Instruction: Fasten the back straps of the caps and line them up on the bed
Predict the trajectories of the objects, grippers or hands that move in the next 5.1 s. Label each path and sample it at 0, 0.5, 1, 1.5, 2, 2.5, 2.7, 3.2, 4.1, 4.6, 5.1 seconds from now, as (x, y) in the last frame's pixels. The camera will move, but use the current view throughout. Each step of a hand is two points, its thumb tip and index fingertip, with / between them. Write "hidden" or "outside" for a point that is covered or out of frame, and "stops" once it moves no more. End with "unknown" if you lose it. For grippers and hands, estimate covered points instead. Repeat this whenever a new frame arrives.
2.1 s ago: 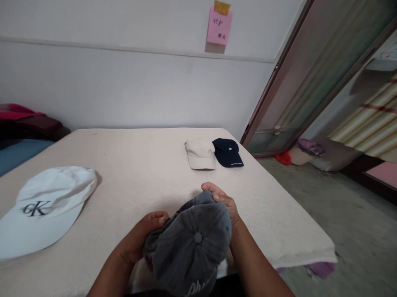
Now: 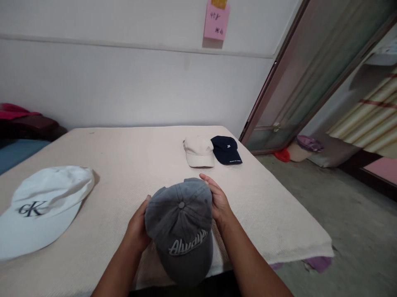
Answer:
gray "Always" cap: (181, 231) (171, 229) (175, 216) (158, 198) (162, 159) (171, 151) stops
left hand: (155, 197)/(163, 195) (143, 196)/(149, 188) (161, 208)/(162, 195) (141, 196)/(140, 188) (144, 200)/(148, 197) (148, 202)/(150, 200) (149, 202)/(151, 200) (137, 203)/(138, 202) outside outside unknown
right hand: (204, 182)/(201, 175) (190, 193)/(185, 193) (197, 180)/(196, 179) (180, 201)/(177, 208) (180, 159)/(183, 162) (182, 156)/(180, 157) (181, 160)/(179, 161) (177, 182)/(178, 181) (171, 197)/(168, 197) stops

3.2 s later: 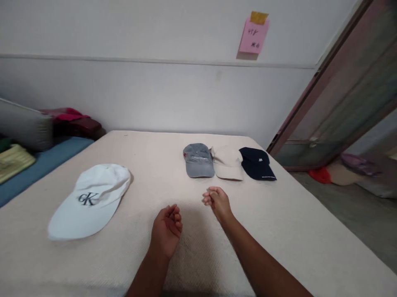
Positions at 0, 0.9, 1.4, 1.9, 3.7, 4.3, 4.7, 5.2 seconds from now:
white CK cap: (92, 199) (92, 199) (92, 199) hidden (205, 268) outside (221, 296) (222, 296)
left hand: (173, 208)/(174, 206) (62, 253)/(59, 253) (60, 239)/(60, 239) unknown
right hand: (208, 192)/(209, 191) (202, 207)/(198, 206) (202, 206)/(199, 206) (203, 206)/(199, 205) (240, 263)/(230, 250) (242, 259)/(231, 258) (240, 230)/(236, 227) (224, 234)/(224, 239)

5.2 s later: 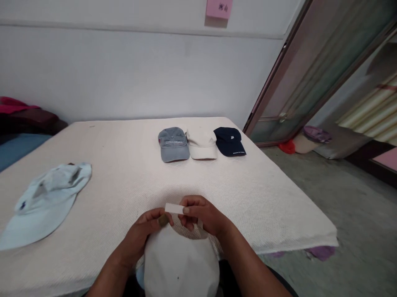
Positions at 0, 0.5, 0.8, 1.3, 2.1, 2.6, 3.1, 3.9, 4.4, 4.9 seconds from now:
white CK cap: (182, 262) (182, 264) (180, 265) (179, 267) (181, 271) (183, 269) (183, 269) (184, 267) stops
left hand: (168, 217)/(171, 222) (171, 215)/(174, 221) (170, 217)/(173, 220) (168, 217)/(170, 221) (172, 219)/(173, 228) (174, 220)/(169, 221) (168, 223)/(164, 223) (173, 219)/(168, 221) (173, 219)/(168, 222) (160, 224)/(157, 225)
right hand: (184, 210)/(184, 214) (188, 197)/(188, 202) (179, 211)/(183, 217) (179, 215)/(183, 221) (181, 222)/(184, 228) (178, 222)/(180, 222) (176, 221)/(179, 221) (176, 227)/(172, 217) (177, 226)/(172, 219) (178, 226)/(176, 219)

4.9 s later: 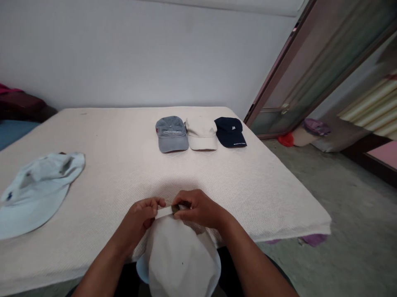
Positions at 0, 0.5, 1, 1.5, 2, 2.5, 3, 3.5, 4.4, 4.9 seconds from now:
white CK cap: (182, 256) (186, 257) (183, 256) (182, 256) (183, 254) (183, 254) (176, 238) (175, 225) (186, 173) (259, 173)
left hand: (158, 215)/(155, 216) (172, 209)/(175, 213) (168, 207)/(172, 211) (170, 206)/(174, 217) (169, 206)/(174, 214) (168, 207)/(170, 214) (155, 196)/(161, 199) (152, 190)/(162, 184) (147, 174)/(158, 167) (169, 181)/(175, 176)
right hand: (176, 217)/(174, 211) (175, 218)/(171, 207) (178, 204)/(175, 200) (177, 205)/(175, 201) (178, 205)/(175, 202) (179, 205)/(175, 202) (195, 186)/(192, 184) (206, 175)/(200, 173) (234, 190)/(224, 174) (292, 190)/(289, 182)

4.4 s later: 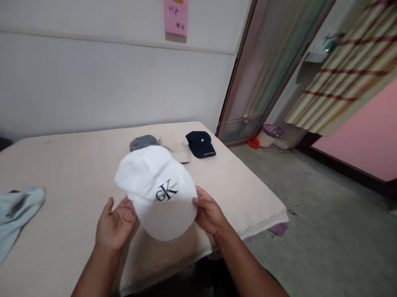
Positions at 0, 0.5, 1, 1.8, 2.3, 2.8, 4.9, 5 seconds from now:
white CK cap: (159, 191) (226, 179) (230, 182) stops
pale blue cap: (17, 213) (17, 213) (17, 213) (17, 213) (17, 213) hidden (111, 286) (116, 284)
left hand: (117, 199)/(129, 189) (140, 202)/(145, 196) (144, 206)/(145, 201) (42, 256)/(35, 251) outside unknown
right hand: (195, 200)/(189, 187) (249, 190)/(247, 183) (259, 191)/(259, 183) (135, 225)/(129, 226) (112, 239)/(107, 242) (108, 233)/(107, 235) (148, 227)/(135, 229) (147, 232)/(136, 231)

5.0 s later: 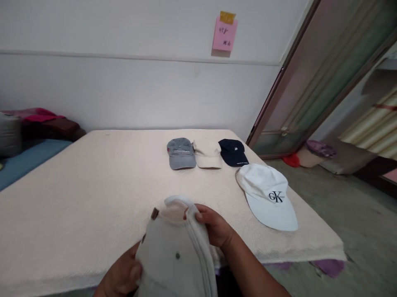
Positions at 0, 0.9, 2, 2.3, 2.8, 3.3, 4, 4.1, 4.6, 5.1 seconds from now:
pale blue cap: (177, 252) (174, 264) (175, 265) (173, 267) (172, 268) (172, 270) stops
left hand: (141, 265)/(142, 240) (171, 232)/(176, 231) (170, 230)/(176, 229) (173, 226)/(176, 230) (170, 225)/(173, 230) (169, 226)/(171, 232) (170, 227)/(172, 229) (171, 227)/(173, 228) (173, 227)/(177, 227) (174, 229)/(176, 232)
right hand: (198, 218)/(186, 216) (192, 212)/(187, 212) (190, 204)/(182, 206) (188, 202)/(179, 209) (185, 218)/(185, 219) (183, 221)/(183, 225) (183, 228)/(182, 231) (182, 227)/(181, 231) (182, 227)/(180, 232) (181, 229)/(182, 237)

